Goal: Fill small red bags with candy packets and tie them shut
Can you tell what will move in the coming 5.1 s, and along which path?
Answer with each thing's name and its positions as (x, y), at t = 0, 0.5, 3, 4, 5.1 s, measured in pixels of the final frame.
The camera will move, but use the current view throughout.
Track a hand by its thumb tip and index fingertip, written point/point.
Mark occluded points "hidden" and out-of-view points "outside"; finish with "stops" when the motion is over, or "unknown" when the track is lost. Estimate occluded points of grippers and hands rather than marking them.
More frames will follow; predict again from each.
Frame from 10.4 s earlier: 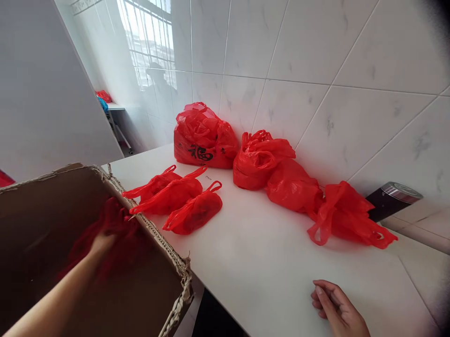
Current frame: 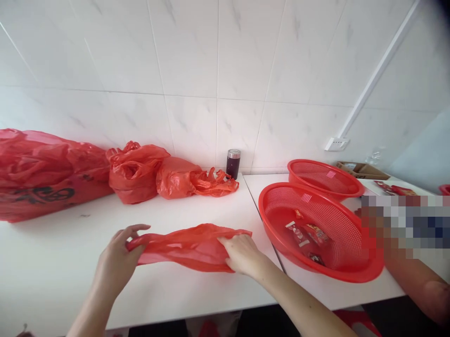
small red plastic bag: (193, 248) (202, 252) hidden (239, 272) (226, 274)
handful of candy packets: (307, 236) (307, 236) (285, 210) (236, 259) (227, 268)
left hand: (143, 240)/(145, 230) (167, 236)/(178, 232) unknown
right hand: (231, 256)/(220, 240) (238, 280)/(216, 249) (276, 211)/(271, 201) (290, 226)/(287, 222) (300, 292)/(284, 297)

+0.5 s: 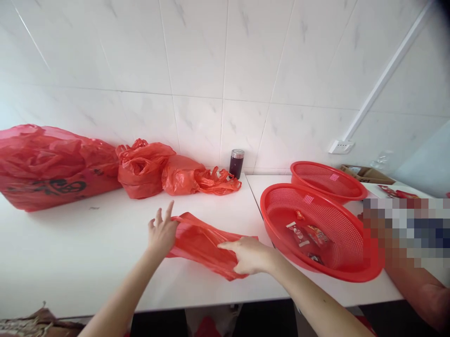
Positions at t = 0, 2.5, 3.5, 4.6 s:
small red plastic bag: (204, 246) hidden (239, 266) (227, 267)
handful of candy packets: (307, 237) (286, 210) (237, 254) (228, 262)
right hand: (238, 274)/(217, 244) (277, 210)/(272, 200) (291, 225)/(287, 222) (297, 288)/(282, 292)

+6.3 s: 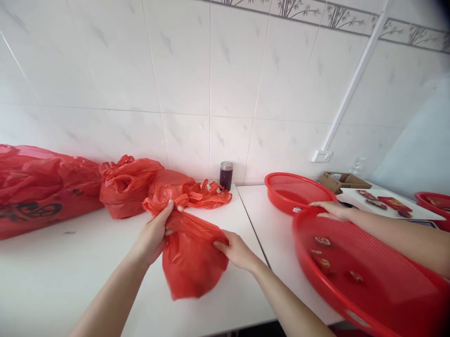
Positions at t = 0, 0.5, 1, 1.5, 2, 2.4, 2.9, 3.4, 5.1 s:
small red plastic bag: hidden (200, 225) (201, 240) hidden (183, 251) (179, 263) (191, 253) (193, 248) (100, 226)
small red plastic bag: (210, 197) (210, 197) (210, 197) (210, 197) (210, 197) (210, 197) (210, 197) (210, 197) (208, 207)
left hand: (174, 200)/(177, 212) (194, 210)/(200, 214) (199, 225)/(203, 230) (185, 238)/(195, 230) (172, 261)/(186, 250) (175, 252)/(182, 257) (178, 253)/(185, 249) (166, 265)/(172, 263) (129, 238)/(128, 229)
right hand: (215, 237)/(212, 234) (207, 213)/(203, 202) (205, 261)/(198, 254) (200, 226)/(194, 221) (224, 216)/(221, 221) (209, 232)/(204, 235) (221, 230)/(217, 231) (226, 231)/(222, 230) (214, 212)/(211, 210)

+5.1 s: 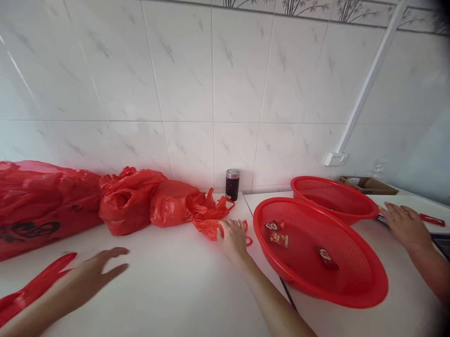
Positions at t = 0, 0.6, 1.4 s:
small red plastic bag: (214, 223) (213, 271) (208, 287)
left hand: (125, 265)/(126, 253) (184, 267)/(179, 281) (164, 289)/(164, 272)
right hand: (221, 229)/(218, 226) (239, 249)/(235, 243) (250, 241)/(244, 235)

